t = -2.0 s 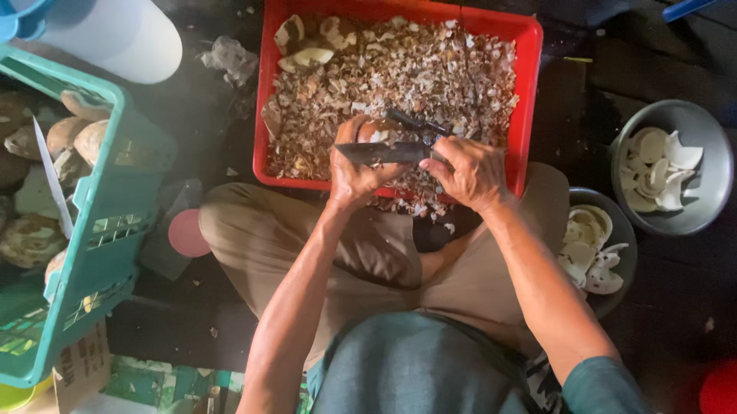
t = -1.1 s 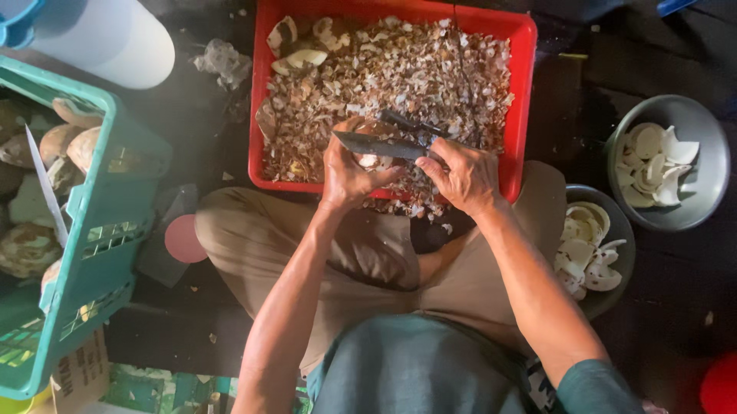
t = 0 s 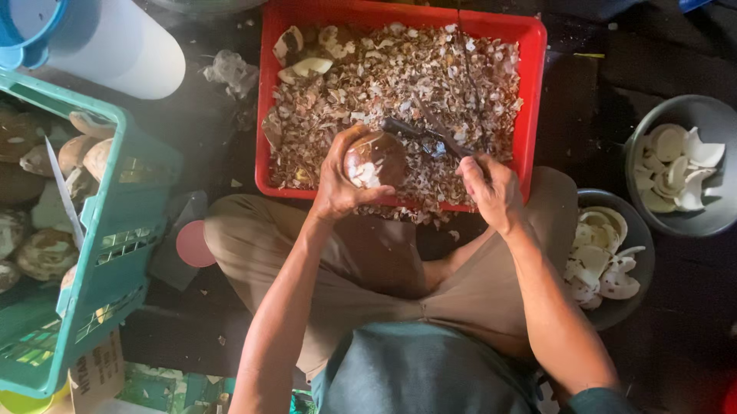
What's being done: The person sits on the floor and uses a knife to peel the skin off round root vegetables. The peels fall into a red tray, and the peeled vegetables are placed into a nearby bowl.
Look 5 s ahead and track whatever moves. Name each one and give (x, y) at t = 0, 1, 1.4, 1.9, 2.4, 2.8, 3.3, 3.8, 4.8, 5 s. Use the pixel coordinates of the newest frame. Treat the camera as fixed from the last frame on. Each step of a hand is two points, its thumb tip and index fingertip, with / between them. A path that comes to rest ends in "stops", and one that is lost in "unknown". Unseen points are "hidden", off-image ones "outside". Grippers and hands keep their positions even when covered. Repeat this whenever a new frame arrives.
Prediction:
large dark knife with wrapped handle: (447, 140) (400, 163) (471, 94) (464, 89) stops
small dark metal peeler: (416, 132) (416, 132) (416, 132) (414, 136) (444, 113) (418, 116) (379, 121) (384, 125) (396, 119) (390, 125)
left hand: (389, 195)/(365, 128) (399, 182)/(364, 132) (395, 183)/(361, 134) (401, 180)/(345, 130) (397, 186)/(360, 128) (401, 181)/(359, 125) (404, 177)/(365, 126) (402, 177)/(362, 128) (403, 164)/(339, 118) (388, 208)/(351, 125)
right hand: (464, 160)/(460, 173) (417, 181)/(431, 181) (486, 121)/(492, 138) (427, 156)/(433, 136) (451, 124)/(445, 120) (394, 133)/(393, 124) (368, 130)/(367, 132) (378, 137)/(375, 139) (396, 135)/(392, 132) (400, 137)/(394, 136)

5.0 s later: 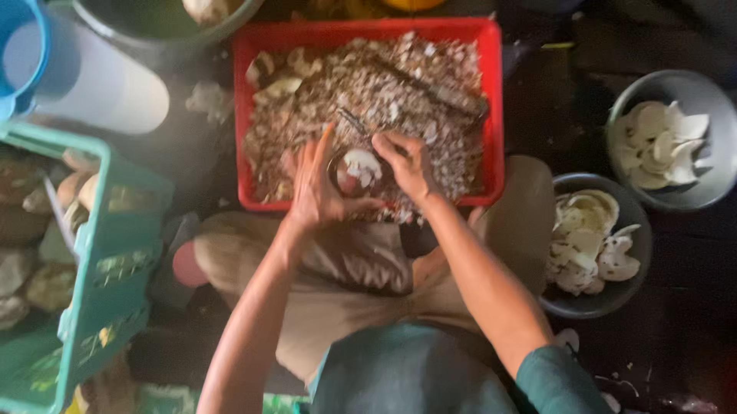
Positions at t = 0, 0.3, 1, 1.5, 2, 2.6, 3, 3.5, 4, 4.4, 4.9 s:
round brown-skinned vegetable with white flesh: (357, 171) (345, 156) (359, 152) (359, 153) (354, 157) (342, 158) (348, 153) (359, 156) (356, 153) (347, 149) (342, 159)
small dark metal peeler: (363, 129) (324, 156) (369, 120) (365, 118) (368, 132) (347, 136) (330, 139) (385, 112) (362, 127) stops
left hand: (374, 208)/(327, 133) (370, 170)/(350, 141) (382, 182)/(326, 124) (382, 175)/(336, 128) (377, 173)/(330, 132) (374, 173)/(332, 135) (378, 179)/(329, 142) (371, 186)/(329, 122) (376, 169)/(333, 126) (377, 164)/(331, 126) (363, 192)/(328, 132)
right hand: (377, 139)/(373, 139) (350, 159)/(351, 152) (370, 137)/(367, 139) (365, 139)/(363, 138) (369, 140)/(363, 133) (333, 153)/(331, 144) (346, 153)/(344, 145) (388, 132)/(381, 136) (364, 138)/(362, 135) (361, 146)/(357, 136) (374, 140)/(367, 140)

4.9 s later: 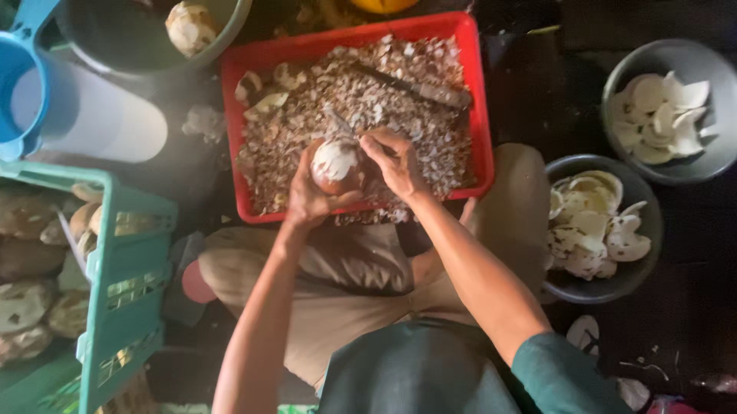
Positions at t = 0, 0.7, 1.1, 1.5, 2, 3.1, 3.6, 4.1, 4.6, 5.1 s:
small dark metal peeler: (348, 130) (325, 126) (324, 132) (381, 140) (351, 143) (333, 143) (347, 132) (320, 141) (331, 139) (341, 137)
left hand: (360, 195)/(322, 141) (367, 179)/(325, 138) (371, 182)/(321, 143) (363, 204)/(315, 139) (368, 177)/(320, 134) (361, 167)/(322, 136) (368, 166)/(317, 132) (367, 174)/(323, 139) (372, 174)/(323, 134) (371, 180)/(321, 134)
right hand: (367, 143)/(362, 144) (333, 146)/(332, 145) (352, 147)/(349, 143) (391, 144)/(387, 148) (365, 151)/(364, 150) (353, 152)/(347, 146) (360, 144)/(357, 136) (338, 149)/(339, 146) (350, 149)/(348, 147) (351, 146)/(348, 144)

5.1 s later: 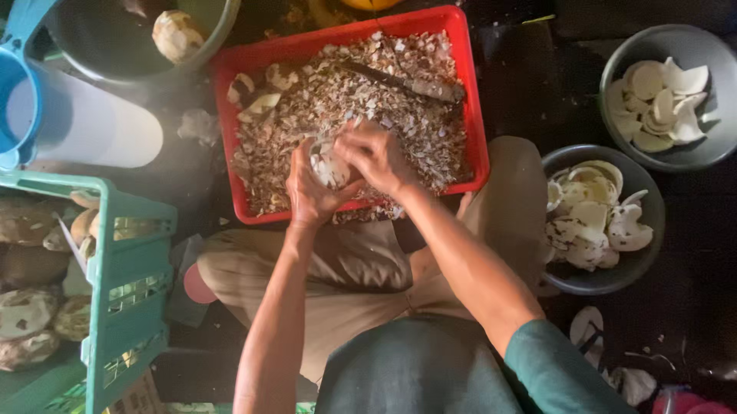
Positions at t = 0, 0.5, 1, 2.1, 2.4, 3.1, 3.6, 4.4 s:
small dark metal peeler: (330, 139) (325, 137) (344, 130) (327, 145) (307, 158) (316, 144) (303, 152) (356, 135)
left hand: (363, 180)/(309, 138) (354, 188)/(311, 141) (363, 175)/(292, 149) (364, 174)/(319, 144) (353, 169)/(304, 134) (359, 184)/(316, 145) (362, 175)/(326, 150) (363, 189)/(327, 135)
right hand: (340, 148)/(338, 146) (341, 152)/(338, 146) (358, 143)/(353, 141) (348, 148)/(350, 142) (337, 156)/(338, 156) (329, 144)/(328, 139) (318, 161)/(317, 154) (373, 144)/(370, 145)

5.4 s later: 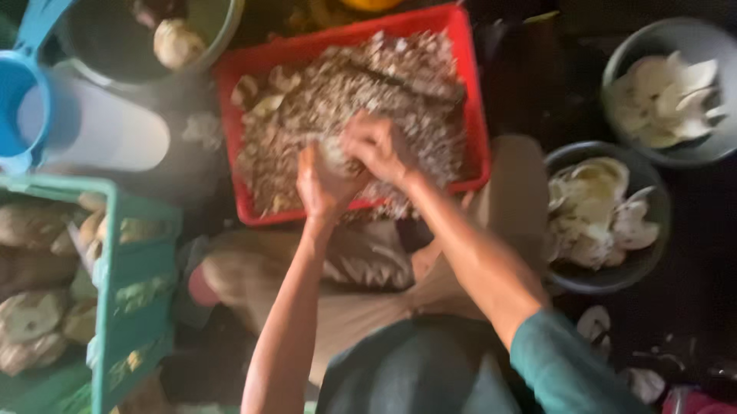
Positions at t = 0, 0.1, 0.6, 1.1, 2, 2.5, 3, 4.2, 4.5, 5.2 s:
small dark metal peeler: (316, 160) (311, 163) (356, 128) (353, 131) (348, 139) (329, 136) (325, 143) (331, 127) (327, 137) (346, 136)
left hand: (367, 171)/(320, 145) (368, 170)/(351, 154) (368, 193)/(315, 127) (362, 170)/(315, 139) (360, 167)/(310, 135) (364, 181)/(316, 138) (354, 165)/(320, 145) (365, 179)/(327, 138) (367, 179)/(324, 141) (367, 177)/(322, 146)
right hand: (341, 156)/(346, 159) (338, 156)/(342, 156) (364, 134)/(362, 132) (336, 150)/(339, 153) (357, 155)/(355, 148) (339, 145)/(337, 141) (343, 155)/(344, 152) (337, 146)/(336, 143) (340, 156)/(338, 154) (347, 152)/(343, 149)

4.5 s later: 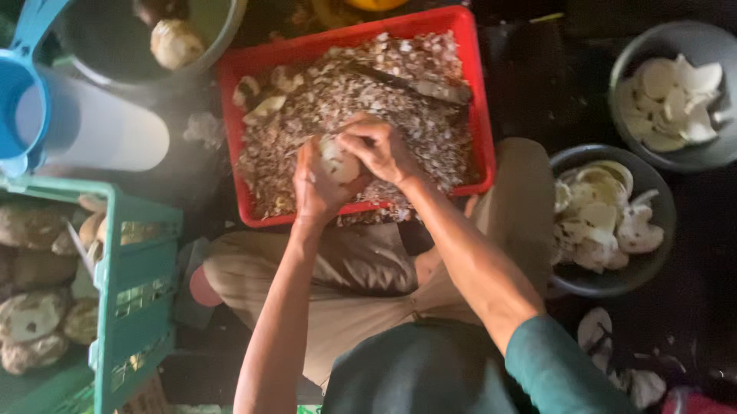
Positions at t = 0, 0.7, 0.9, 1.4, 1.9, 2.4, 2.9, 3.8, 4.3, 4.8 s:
round brown-skinned vegetable with white flesh: (340, 160) (343, 165) (341, 158) (337, 160) (341, 159) (332, 177) (343, 163) (337, 163) (332, 159) (333, 156)
small dark metal peeler: (328, 135) (347, 134) (344, 135) (386, 122) (325, 132) (334, 134) (342, 136) (334, 137) hidden hidden
left hand: (368, 177)/(325, 138) (368, 175)/(323, 143) (365, 171)/(321, 138) (365, 181)/(301, 130) (359, 171)/(325, 138) (356, 185)/(335, 160) (367, 173)/(328, 140) (360, 181)/(334, 146) (354, 173)/(331, 150) (356, 172)/(336, 146)
right hand: (341, 154)/(339, 151) (349, 149)/(344, 147) (354, 152)/(351, 151) (400, 138)/(395, 137) (332, 141)/(334, 144) (334, 158)/(329, 153) (346, 152)/(343, 149) (342, 149)/(338, 140) (345, 166)/(338, 155) (343, 146)/(342, 143)

